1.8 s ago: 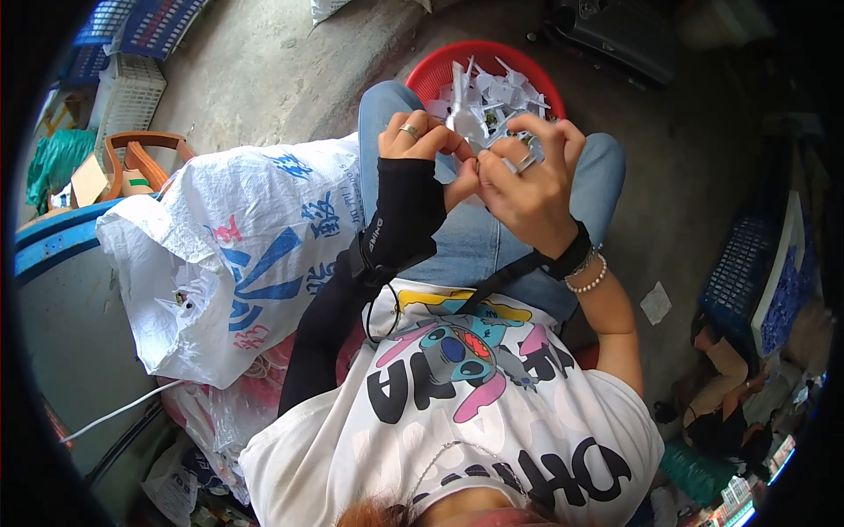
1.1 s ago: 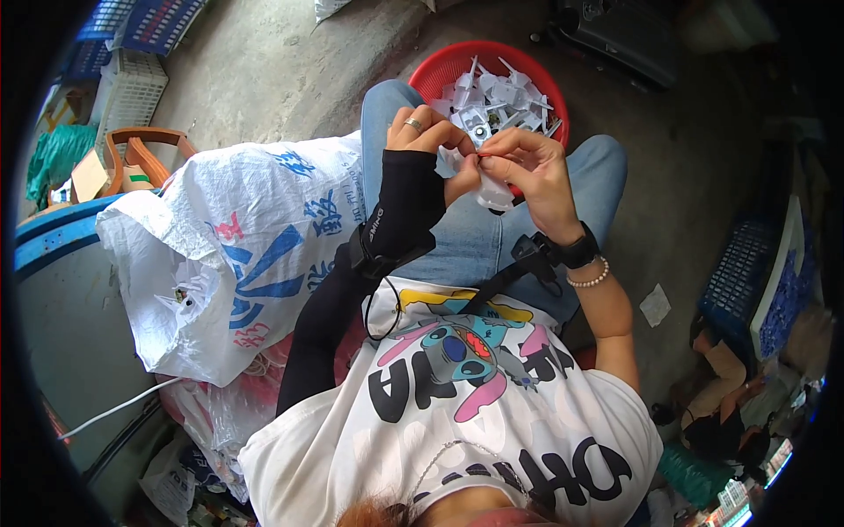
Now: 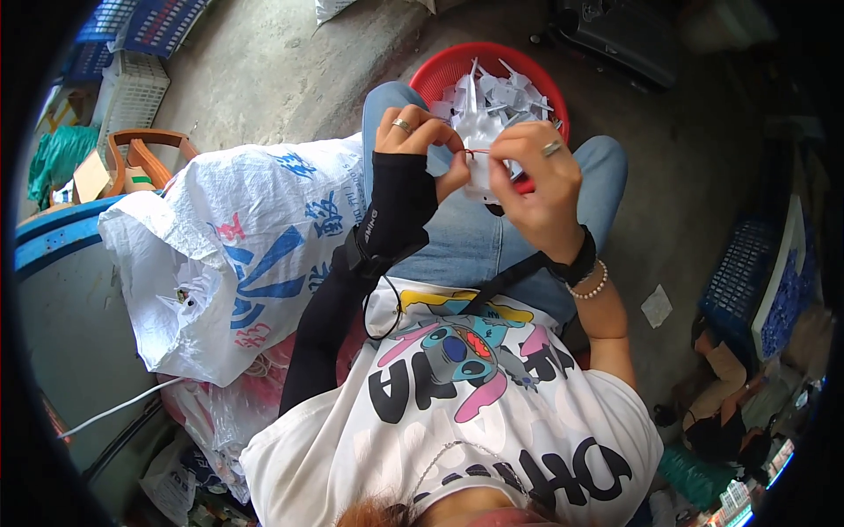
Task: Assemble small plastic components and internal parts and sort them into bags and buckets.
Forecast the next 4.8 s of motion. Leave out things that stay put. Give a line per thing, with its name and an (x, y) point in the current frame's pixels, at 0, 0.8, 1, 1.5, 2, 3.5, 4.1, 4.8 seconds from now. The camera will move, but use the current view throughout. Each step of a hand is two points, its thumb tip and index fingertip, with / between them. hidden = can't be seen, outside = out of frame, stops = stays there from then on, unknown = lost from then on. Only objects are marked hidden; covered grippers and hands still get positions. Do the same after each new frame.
white plastic casing half with red wire: (480, 152) (484, 146) (481, 145) (562, 97) hidden hidden hidden hidden
white plastic casing half with red wire: hidden hidden hidden hidden hidden hidden (102, 291) (452, 162)
white casing half with circuit board: hidden hidden hidden hidden hidden hidden (99, 293) (435, 180)
left hand: (457, 160)/(449, 148) (473, 169)/(456, 152) (476, 162)/(458, 146) (479, 146)/(467, 141) (412, 109)/(412, 96) (191, 220)/(176, 186) (110, 314)/(78, 289) (455, 215)/(440, 162)
right hand: (497, 166)/(500, 156) (487, 168)/(497, 144) (488, 175)/(494, 139) (573, 99)/(577, 93) (549, 90)/(564, 77) (497, 134)/(487, 113) (476, 141)/(454, 112) (444, 185)/(466, 139)

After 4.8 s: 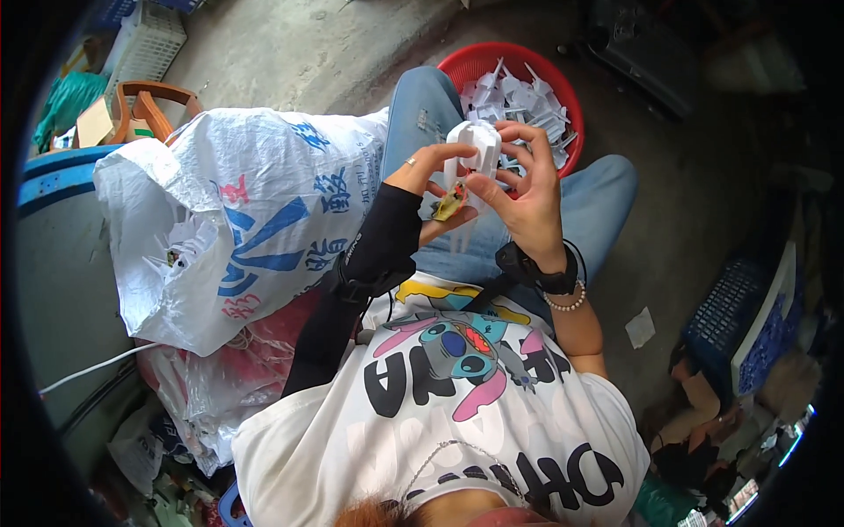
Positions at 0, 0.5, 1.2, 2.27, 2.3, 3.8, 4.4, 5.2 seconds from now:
white plastic casing half with red wire: (477, 155) (436, 182) (462, 183) (444, 240) (445, 243) (557, 177) (523, 163) (502, 122)
white casing half with circuit board: (456, 171) (388, 175) (405, 159) (398, 157) (397, 155) (553, 148) stops
left hand: (471, 209)/(465, 154) (420, 204)/(414, 178) (452, 200)/(449, 176) (439, 185)/(443, 176) (438, 185)/(443, 176) (563, 130)/(566, 122) (529, 172)/(520, 157) (511, 164)/(519, 155)
right hand: (468, 178)/(495, 136) (448, 182)/(449, 152) (464, 183)/(464, 175) (439, 249)/(444, 249) (441, 252)/(446, 252) (576, 156)/(575, 156) (551, 141)/(544, 135) (536, 173)/(545, 161)

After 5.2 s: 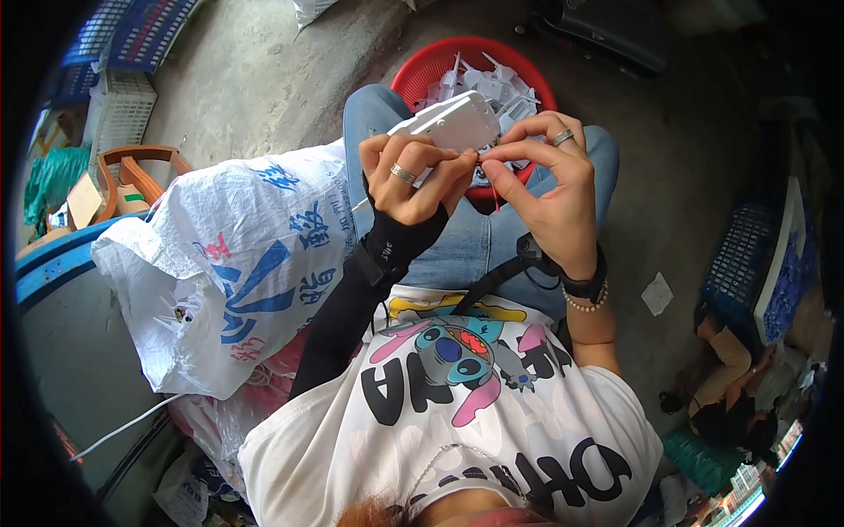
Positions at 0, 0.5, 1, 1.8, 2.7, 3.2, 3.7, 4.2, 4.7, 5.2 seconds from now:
white plastic casing half with red wire: (446, 128) (458, 136) (469, 148) (473, 145) (465, 197) (503, 158) (489, 205) (469, 226) (479, 174) (467, 196)
left hand: (467, 166)/(469, 158) (467, 174)/(468, 160) (457, 175)/(468, 163) (470, 172)/(461, 163) (458, 212)/(461, 206) (466, 203)/(460, 198) (471, 207)/(466, 208) (468, 203)/(468, 205) (456, 168)/(454, 180) (441, 169)/(463, 172)
right hand: (492, 172)/(497, 158) (494, 171)/(497, 165) (491, 184)/(491, 172) (484, 169)/(491, 166) (486, 218)/(488, 215) (492, 212)/(494, 204) (495, 216)/(494, 209) (493, 212)/(492, 207) (484, 207)/(483, 201) (491, 186)/(496, 180)

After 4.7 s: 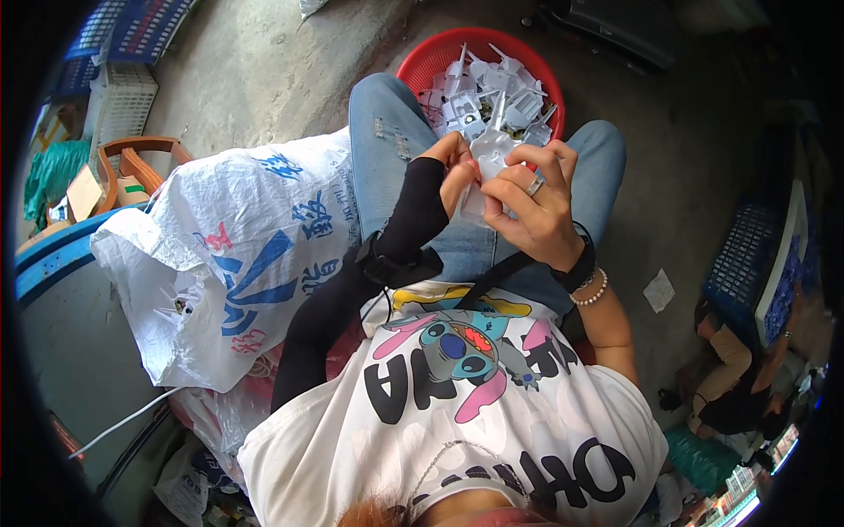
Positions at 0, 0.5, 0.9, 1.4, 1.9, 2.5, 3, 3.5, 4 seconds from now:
white plastic casing half with red wire: (488, 165) (475, 187) (483, 173) (491, 185) (553, 124) hidden hidden hidden hidden
left hand: (464, 158)/(462, 171) (449, 159)/(471, 163) (473, 176)/(469, 149) (472, 175)/(462, 163) (428, 117)/(422, 112) (399, 168)/(403, 143) (207, 254)/(198, 244) (201, 263)/(195, 253) (175, 267)/(167, 248)
right hand: (492, 198)/(491, 192) (499, 178)/(506, 171) (501, 177)/(506, 166) (472, 205)/(470, 155) (545, 143)/(545, 111) (519, 141)/(511, 121) (504, 121)/(487, 98) (522, 145)/(506, 122) (501, 141)/(483, 120)

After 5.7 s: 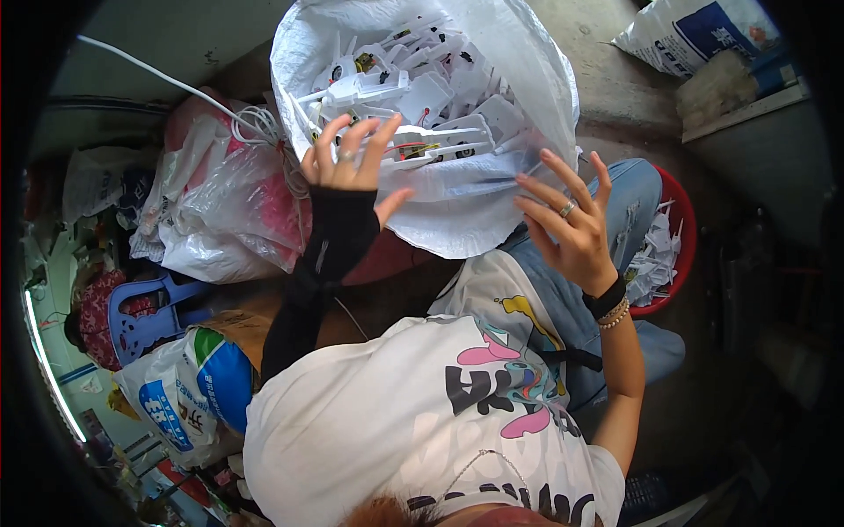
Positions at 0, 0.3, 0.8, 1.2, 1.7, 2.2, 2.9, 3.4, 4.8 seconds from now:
white plastic casing half with red wire: (429, 136) (401, 101) (686, 283) (670, 293) (668, 281) (666, 254) (668, 265) (662, 231) (693, 268)
white casing half with circuit board: (433, 153) (417, 120) (696, 303) (682, 325) (677, 323) (657, 306) (662, 299) (659, 298) hidden
left hand: (402, 187)/(397, 129) (430, 136)/(389, 80) (681, 301)/(687, 265) (671, 295)/(680, 269) (659, 302)/(662, 290) (654, 286)/(651, 273) (651, 298)/(654, 288) (655, 263)/(647, 251) (665, 300)/(688, 290)
right hand: (535, 215)/(524, 206) (608, 260)/(607, 245) (689, 313)/(725, 303) (680, 328)/(712, 319) (669, 329)/(709, 319) (669, 314)/(690, 289) (670, 297)/(677, 289) (676, 288)/(677, 282) (685, 303)/(698, 307)

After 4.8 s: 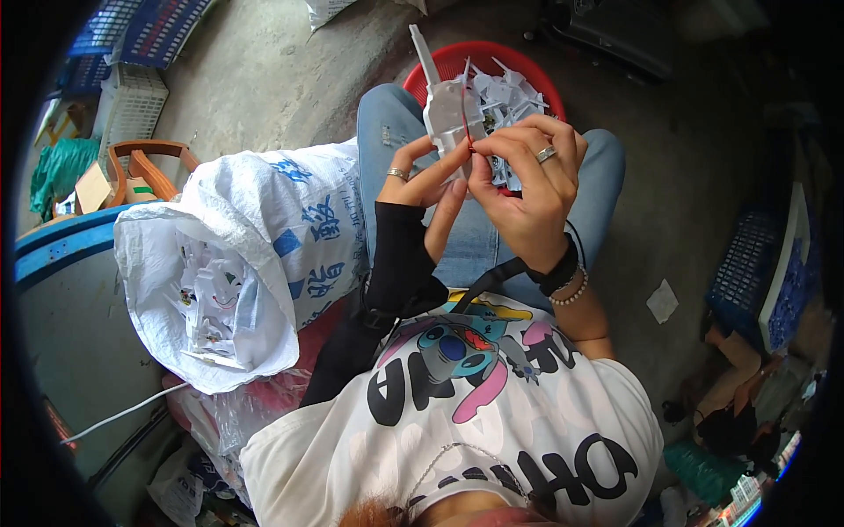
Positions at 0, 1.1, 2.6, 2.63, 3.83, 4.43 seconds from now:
white plastic casing half with red wire: (452, 121) (467, 177) (476, 188) (475, 185) (446, 123) (471, 174)
left hand: (457, 185)/(464, 147) (456, 168)/(445, 155) (462, 166)/(453, 156) (462, 165)/(453, 155) (456, 165)/(447, 154) (462, 160)/(453, 151)

